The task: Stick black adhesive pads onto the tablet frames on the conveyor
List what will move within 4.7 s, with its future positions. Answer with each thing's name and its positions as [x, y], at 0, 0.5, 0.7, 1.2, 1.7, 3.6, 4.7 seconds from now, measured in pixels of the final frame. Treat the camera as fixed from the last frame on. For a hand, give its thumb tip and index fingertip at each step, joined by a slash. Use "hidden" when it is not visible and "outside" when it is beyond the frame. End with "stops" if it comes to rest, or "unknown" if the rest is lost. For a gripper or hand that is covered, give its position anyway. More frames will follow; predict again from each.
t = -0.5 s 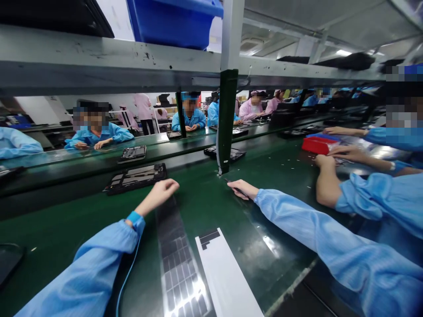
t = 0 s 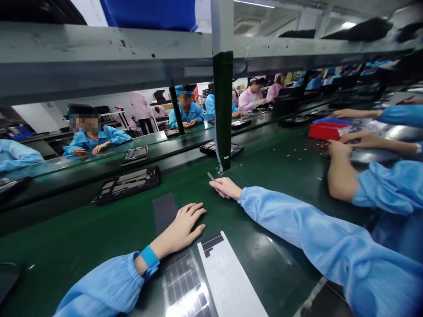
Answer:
black tablet frame with exposed internals: [220, 149] [220, 149] [220, 149] [220, 149] [220, 149] hidden [251, 224]
black tweezers: [212, 178] [206, 191] [206, 193] [206, 192] [206, 192] hidden [329, 262]
right hand: [210, 184]/[217, 192] [209, 195]/[209, 194] stops

